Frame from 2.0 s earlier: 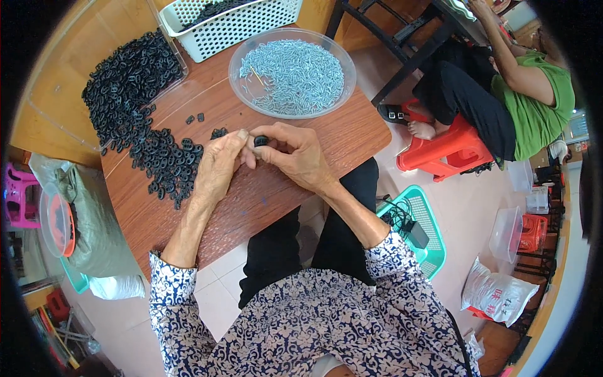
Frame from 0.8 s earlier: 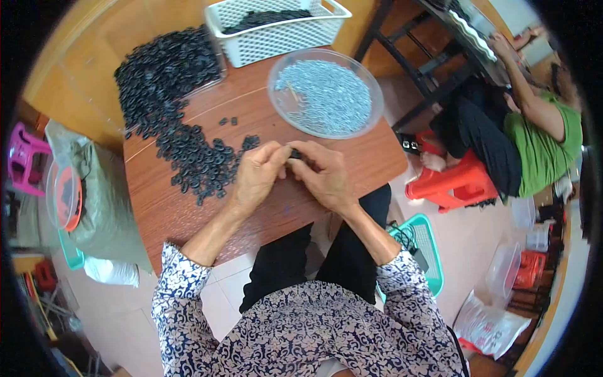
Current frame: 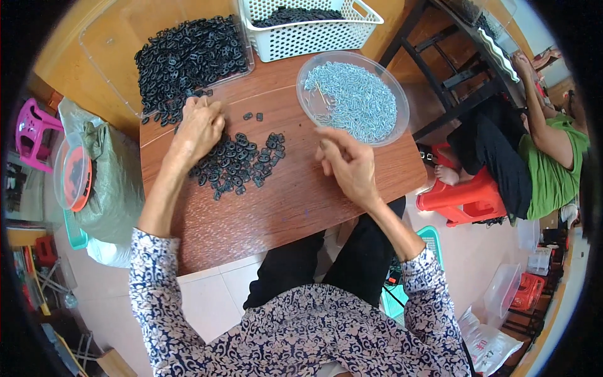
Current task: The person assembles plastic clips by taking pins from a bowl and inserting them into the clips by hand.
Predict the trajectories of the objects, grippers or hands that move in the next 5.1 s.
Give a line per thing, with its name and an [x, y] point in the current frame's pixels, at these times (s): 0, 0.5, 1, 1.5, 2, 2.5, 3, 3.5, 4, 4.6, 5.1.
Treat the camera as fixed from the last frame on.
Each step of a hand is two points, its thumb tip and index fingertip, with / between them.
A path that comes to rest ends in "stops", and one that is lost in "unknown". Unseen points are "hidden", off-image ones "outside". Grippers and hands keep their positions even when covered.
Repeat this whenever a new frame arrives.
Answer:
left hand: [219, 118]/[220, 114] [247, 126]/[244, 120] [250, 128]/[252, 120] [249, 110]/[242, 115] [256, 112]/[255, 115] [278, 124]/[277, 128] [296, 163]/[308, 135] [296, 152]/[300, 158] [296, 149]/[303, 152] [296, 153]/[302, 154] [298, 160]/[303, 162]
right hand: [321, 144]/[315, 133] [322, 158]/[318, 146] [317, 153]/[312, 144] [316, 155]/[310, 145] [318, 157]/[311, 147] [319, 153]/[313, 144] [310, 159]/[304, 156] [311, 159]/[306, 152] [311, 160]/[308, 154] [308, 161]/[309, 155] [320, 123]/[319, 124]

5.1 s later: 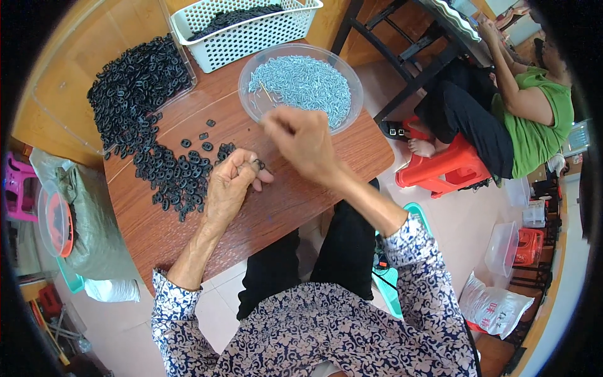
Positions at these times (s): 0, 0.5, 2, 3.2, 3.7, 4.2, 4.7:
right hand: [266, 124]/[265, 124] [255, 99]/[262, 97] [279, 172]/[278, 167] [273, 174]/[274, 171] [265, 160]/[263, 160] stops

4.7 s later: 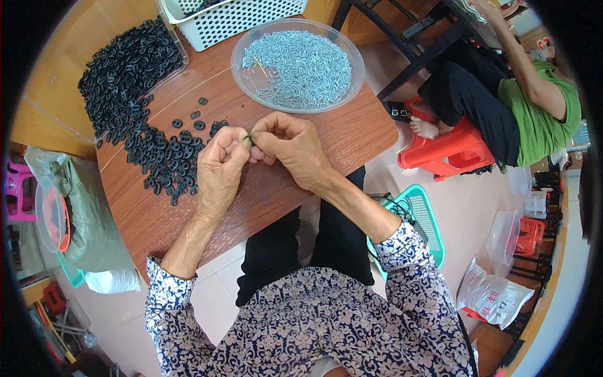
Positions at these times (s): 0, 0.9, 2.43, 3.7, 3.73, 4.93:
small black clip insert: [251, 140] [254, 141] [256, 144] [260, 134] [261, 131] [254, 137]
black oval clip frame: [177, 123] [177, 123] [177, 123] [184, 108] [192, 110] [244, 128]
left hand: [245, 143]/[250, 142] [248, 143]/[253, 145] [251, 148]/[254, 150] [177, 120]/[181, 117] [182, 120]/[190, 120] [237, 130]/[250, 137]

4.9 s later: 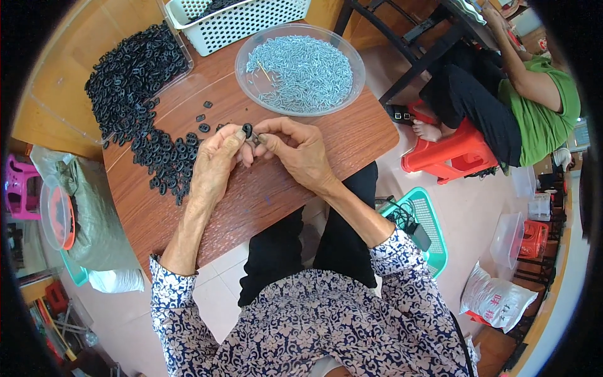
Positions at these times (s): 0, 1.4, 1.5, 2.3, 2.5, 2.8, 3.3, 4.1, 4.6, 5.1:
black oval clip frame: [247, 130] [251, 143] [251, 143] [252, 142] [253, 143] [253, 145] [254, 142] [258, 138] [257, 116] hidden
black oval clip frame: [204, 127] [204, 127] [204, 127] [204, 127] [204, 127] [204, 127] [204, 127] [204, 127] [204, 127] [220, 131]
left hand: [240, 132]/[253, 139] [240, 139]/[246, 154] [241, 140]/[246, 155] [243, 138]/[246, 157] [243, 139]/[245, 158] [244, 140]/[247, 161] [242, 138]/[248, 155] [247, 135]/[255, 151] [244, 137]/[248, 149] [206, 126]/[208, 121]
right hand: [261, 140]/[256, 132] [252, 158]/[246, 130] [253, 157]/[246, 130] [251, 156]/[249, 135] [250, 156]/[251, 138] [251, 157]/[253, 142] [251, 156]/[250, 136] [253, 153]/[253, 135] [260, 119]/[255, 107] [248, 89]/[244, 83]

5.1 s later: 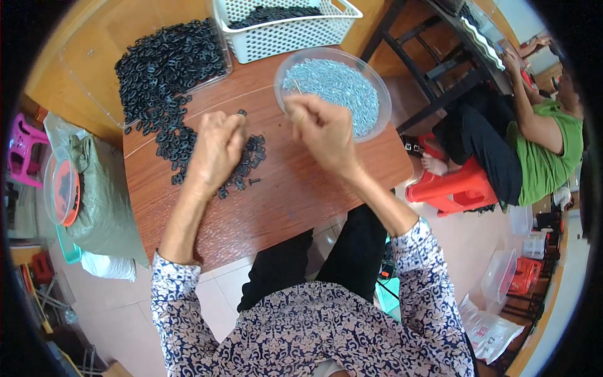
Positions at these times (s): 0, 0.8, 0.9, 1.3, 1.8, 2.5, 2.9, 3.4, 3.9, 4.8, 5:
black oval clip frame: [252, 142] [281, 153] [285, 154] [271, 144] stops
small black clip insert: [242, 112] [242, 112] [242, 112] hidden hidden [288, 156] [291, 157] [297, 163] stops
left hand: [240, 135]/[242, 130] [273, 151]/[282, 153] [277, 156]/[284, 157] [239, 119]/[236, 120] [236, 116]/[233, 114] [279, 155]/[287, 146] [285, 165]/[291, 161] [289, 161]/[293, 164] [289, 163]/[293, 166] [286, 165]/[292, 168] [286, 167]/[293, 169]
right hand: [291, 109]/[287, 102] [296, 166]/[295, 149] [295, 165]/[293, 148] [296, 162]/[295, 149] [297, 163]/[294, 151] [296, 163]/[295, 151] [299, 162]/[297, 159] [302, 94]/[302, 91] [287, 91]/[291, 90] [303, 162]/[298, 158] [300, 165]/[298, 157]

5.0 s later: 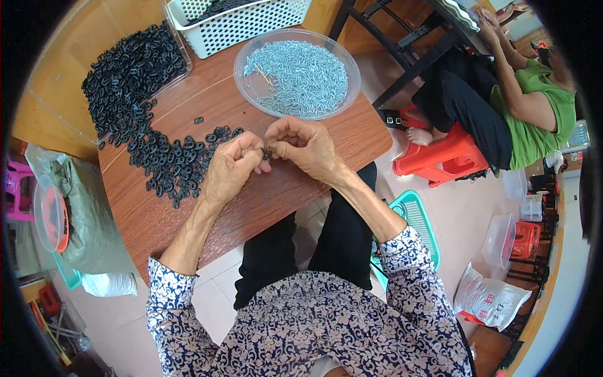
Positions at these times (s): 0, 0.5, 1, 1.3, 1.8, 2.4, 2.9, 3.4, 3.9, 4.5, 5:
black oval clip frame: [236, 132] [236, 132] [236, 132] [236, 132] [236, 132] [236, 132] [236, 132] [230, 133] [224, 134] [258, 136] [263, 136]
small black clip insert: [266, 153] [267, 153] [266, 151] [267, 152] [266, 150] [265, 149] [275, 142] [271, 143] stops
left hand: [256, 154]/[263, 155] [258, 155]/[262, 157] [258, 154]/[263, 156] [262, 155]/[264, 156] [260, 153]/[261, 153] [238, 138]/[246, 139] [208, 133]/[206, 127] [230, 128]/[231, 119] [221, 142]/[224, 127] [245, 133]/[257, 136] [253, 132]/[260, 137]

